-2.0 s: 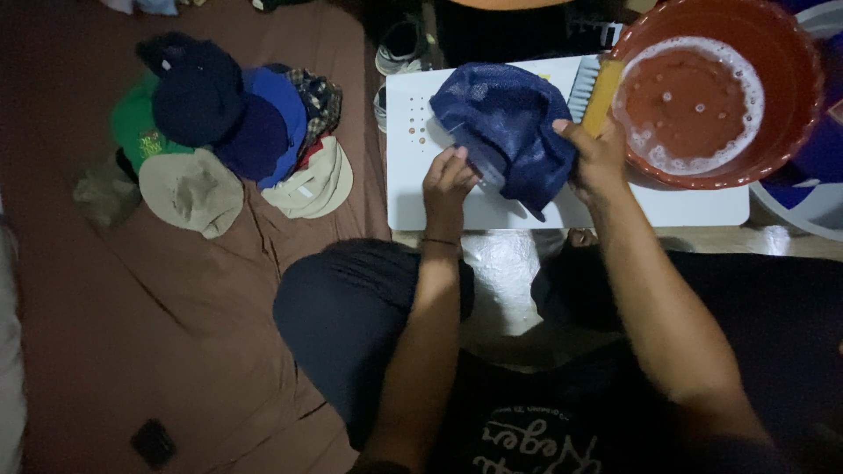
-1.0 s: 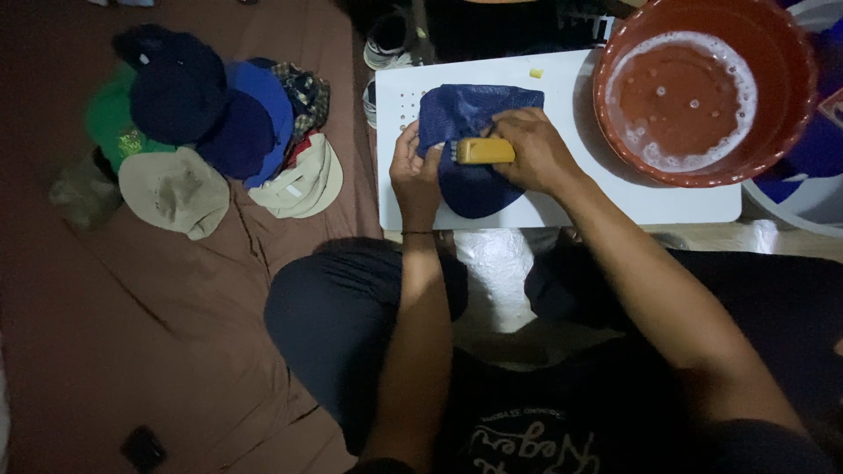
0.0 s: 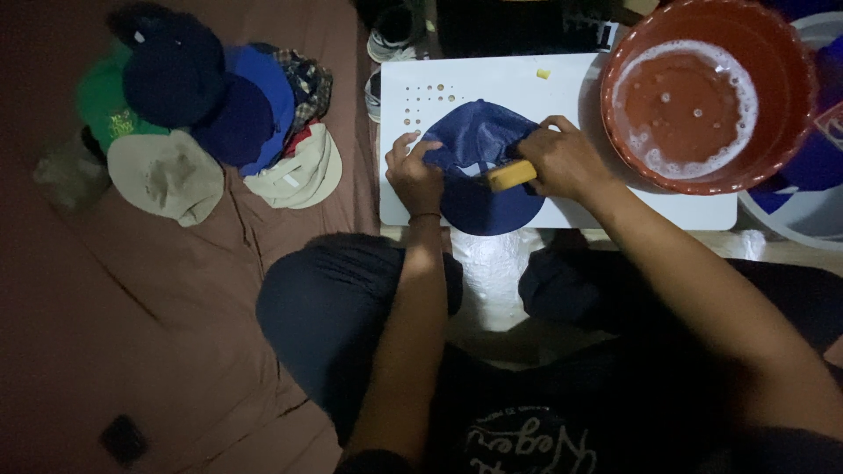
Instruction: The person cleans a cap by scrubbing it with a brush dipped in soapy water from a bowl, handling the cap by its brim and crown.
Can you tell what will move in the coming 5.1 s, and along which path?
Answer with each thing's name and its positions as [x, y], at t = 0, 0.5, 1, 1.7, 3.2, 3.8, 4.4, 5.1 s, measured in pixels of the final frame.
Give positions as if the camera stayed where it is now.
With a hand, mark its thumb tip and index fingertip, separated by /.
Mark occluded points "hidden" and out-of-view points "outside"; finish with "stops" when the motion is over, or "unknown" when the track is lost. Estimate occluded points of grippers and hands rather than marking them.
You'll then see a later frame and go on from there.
navy mesh baseball cap: [483, 163] [497, 172] [496, 158] [512, 138] [506, 131] [496, 123] stops
yellow scrub brush: [511, 175] [517, 92] [512, 80] [705, 41] [741, 45] [722, 50] [582, 117] [502, 184]
left hand: [425, 159]/[439, 146] [458, 109]/[447, 117] [465, 96]/[458, 74] [472, 171]/[454, 165] [471, 167]/[457, 143] [478, 168]/[453, 142] [486, 174]/[455, 142] [486, 179]/[455, 142]
right hand: [530, 168]/[523, 157] [519, 120]/[532, 92] [539, 100]/[536, 84] [679, 58]/[695, 28] [737, 73]/[759, 40] [710, 78]/[739, 45] [580, 139]/[589, 120] [526, 190]/[523, 173]

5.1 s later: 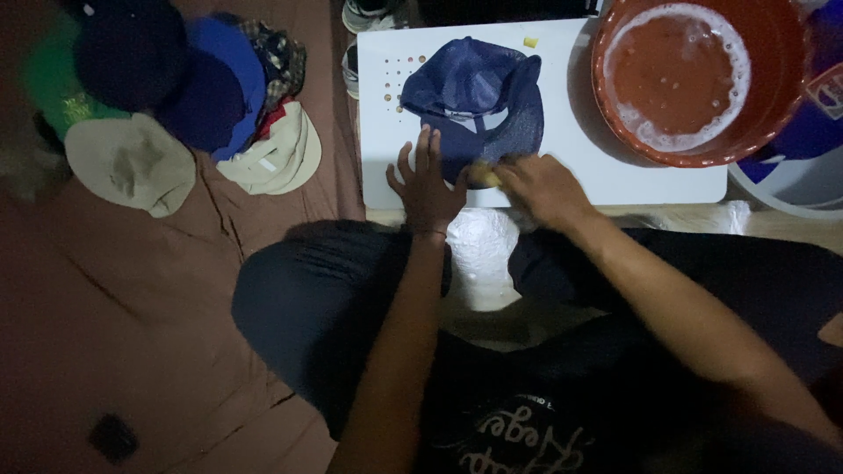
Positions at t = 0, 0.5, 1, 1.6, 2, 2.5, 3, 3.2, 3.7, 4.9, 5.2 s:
yellow scrub brush: [486, 174] [500, 134] [531, 90] [525, 120] [517, 129] [525, 118] [481, 156] [475, 168] [497, 141] [457, 154] [478, 169]
left hand: [469, 168]/[435, 130] [470, 168]/[436, 130] [472, 165]/[440, 130] [470, 180]/[437, 131] [475, 184]/[441, 133] [471, 179]/[442, 140] [465, 180]/[443, 142] [459, 177]/[442, 140] [453, 169]/[447, 143] [450, 163]/[444, 154] [452, 160]/[443, 152]
right hand: [511, 179]/[507, 162] [510, 165]/[512, 143] [535, 141]/[542, 100] [528, 153]/[536, 124] [530, 165]/[525, 136] [522, 149]/[526, 123] [504, 175]/[501, 151] [496, 185]/[490, 155] [503, 165]/[503, 140] [477, 165]/[479, 142] [500, 172]/[503, 157]

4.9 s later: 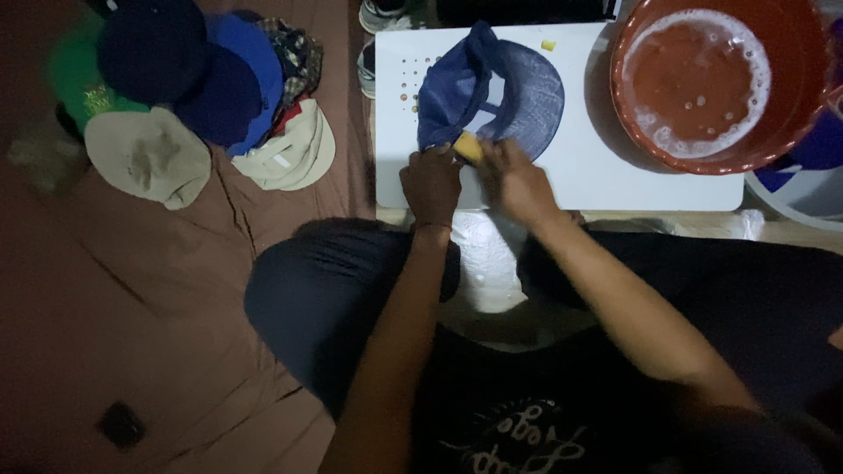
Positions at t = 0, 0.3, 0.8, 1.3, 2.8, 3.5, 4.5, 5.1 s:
navy mesh baseball cap: [490, 95] [491, 94] [488, 95] [486, 101] [483, 101] [478, 104] stops
yellow scrub brush: [470, 149] [490, 164] [484, 172] [481, 182] [546, 114] [511, 151] [518, 142] [523, 133]
left hand: [463, 158]/[456, 149] [464, 155]/[455, 148] [465, 160]/[464, 155] [464, 161]/[463, 160] [455, 157]/[450, 158] [449, 151]/[436, 131] [474, 167]/[415, 135] [448, 148]/[423, 115]
right hand: [490, 160]/[493, 137] [512, 168]/[516, 153] [508, 179]/[513, 152] [504, 192]/[508, 162] [535, 150]/[549, 132] [521, 166]/[527, 145] [524, 167]/[533, 139] [523, 159]/[533, 137]

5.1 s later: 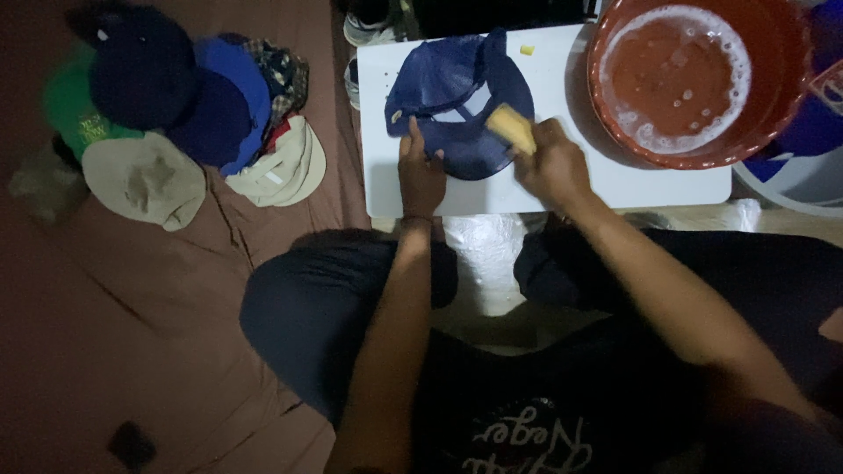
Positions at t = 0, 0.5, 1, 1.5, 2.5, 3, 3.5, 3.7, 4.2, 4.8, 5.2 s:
yellow scrub brush: [511, 129] [490, 157] [475, 171] [512, 130] [486, 161] [493, 132] [465, 132] [491, 107] [456, 134] [474, 125] [467, 134]
left hand: [438, 148]/[411, 117] [418, 137]/[422, 112] [441, 152]/[402, 122] [429, 148]/[399, 109] [432, 153]/[402, 116] [436, 151]/[406, 121] [438, 154]/[404, 121] [445, 151]/[412, 123] [447, 151]/[410, 122] [447, 152]/[418, 128] [449, 152]/[432, 145]
right hand: [512, 154]/[521, 132] [506, 169]/[508, 143] [499, 181]/[493, 151] [517, 156]/[519, 128] [499, 164]/[515, 146] [503, 154]/[508, 134] [491, 163]/[492, 152] [485, 137]/[503, 123] [458, 155]/[468, 129] [481, 149]/[495, 121] [471, 161]/[480, 126]

